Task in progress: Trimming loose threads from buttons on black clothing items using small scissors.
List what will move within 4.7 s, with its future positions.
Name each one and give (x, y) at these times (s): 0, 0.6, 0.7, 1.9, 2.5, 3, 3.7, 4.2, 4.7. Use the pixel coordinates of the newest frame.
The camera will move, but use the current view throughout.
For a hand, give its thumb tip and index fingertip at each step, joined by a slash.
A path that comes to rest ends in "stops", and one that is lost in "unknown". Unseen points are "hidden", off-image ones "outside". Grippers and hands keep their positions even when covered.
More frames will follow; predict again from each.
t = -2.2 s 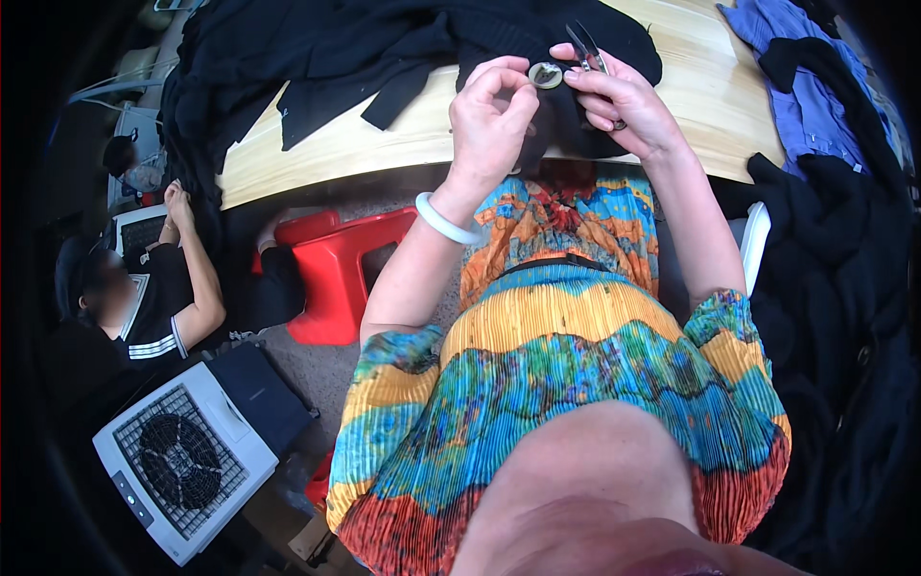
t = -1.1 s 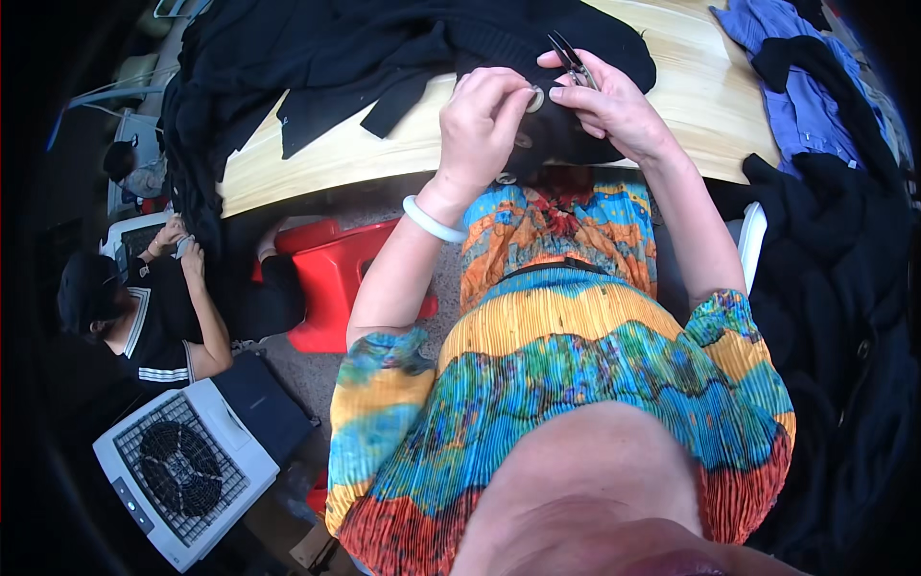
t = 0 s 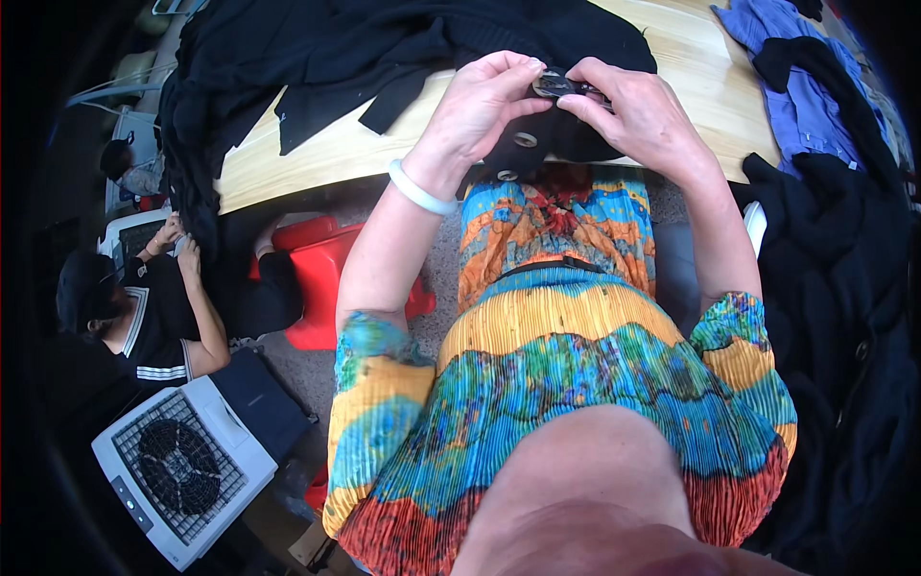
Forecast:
small thread snips: (578, 89) (590, 46) (599, 48) (612, 40) (554, 91) (552, 89) (574, 58) (630, 35) (700, 29)
black buttoned garment: (504, 39) (511, 50) (511, 50) (499, 44) (496, 39) (495, 38) (498, 34) (507, 44) (533, 48)
left hand: (530, 60)/(540, 65) (476, 24)/(482, 27) (466, 44)/(464, 42) (516, 77)/(523, 82) (531, 90)/(534, 95) (526, 91)/(529, 96) (481, 59)/(494, 65) (544, 125)/(535, 107) (526, 89)/(542, 100)
right hand: (573, 100)/(583, 81) (568, 70)/(561, 47) (577, 64)/(572, 48) (608, 54)/(593, 46) (569, 99)/(558, 117) (564, 97)/(557, 114) (560, 73)/(561, 41) (623, 55)/(604, 32) (708, 49)/(688, 24)

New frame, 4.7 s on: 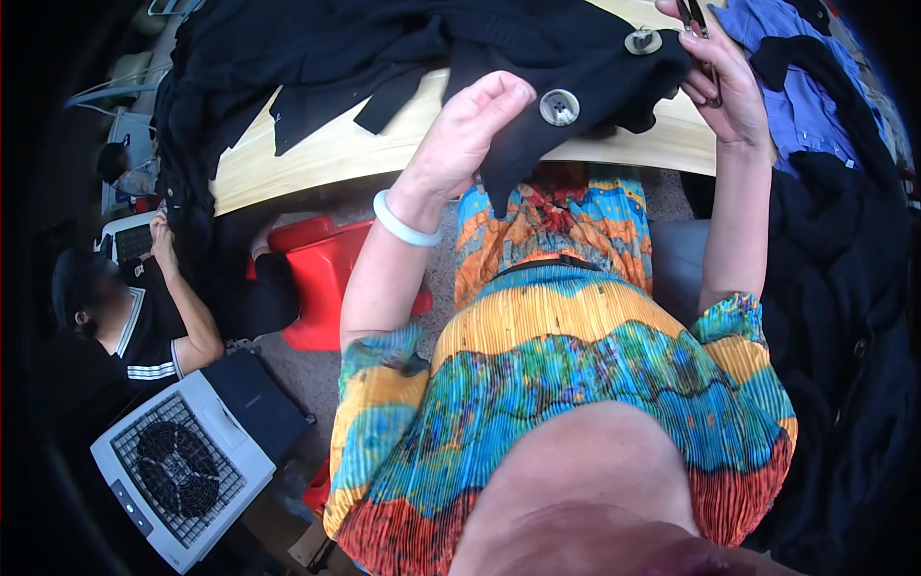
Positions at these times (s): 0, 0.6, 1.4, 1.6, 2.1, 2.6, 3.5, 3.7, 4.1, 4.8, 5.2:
small thread snips: (695, 24) (582, 74) (573, 70) (577, 76) (606, 65) (557, 106) (550, 103) (559, 103) (580, 83) (592, 87) (611, 68)
black buttoned garment: (525, 46) (508, 40) (497, 46) (501, 45) (494, 41) (494, 36) (493, 38) (495, 38) (489, 38) (508, 75) (512, 79)
left hand: (519, 87)/(536, 98) (532, 124)/(545, 78) (533, 108)/(536, 97) (534, 107)/(534, 105) (505, 70)/(511, 74) (510, 71)/(516, 72) (476, 67)/(481, 67) (491, 69)/(496, 68) (483, 75)/(495, 78) (498, 159)/(488, 151) (551, 166)/(553, 152)
right hand: (703, 45)/(683, 20) (578, 100)/(553, 67) (569, 105)/(548, 73) (561, 102)/(547, 68) (597, 85)/(597, 72) (568, 90)/(543, 113) (569, 110)/(554, 123) (571, 98)/(551, 120) (587, 84)/(576, 75) (580, 92)/(579, 78) (598, 75)/(596, 68)

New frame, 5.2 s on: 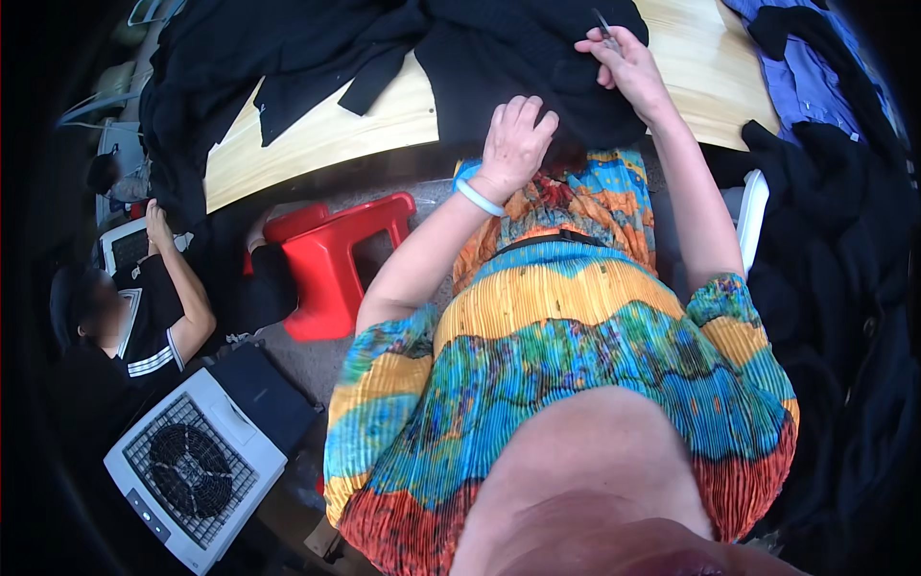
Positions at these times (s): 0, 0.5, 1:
black buttoned garment: (504, 50) (484, 29) (487, 13)
left hand: (548, 137)/(550, 122) outside/(468, 3) (566, 72)/(522, 53)
right hand: (594, 43)/(592, 37) (600, 40)/(599, 26) (577, 38)/(574, 33)

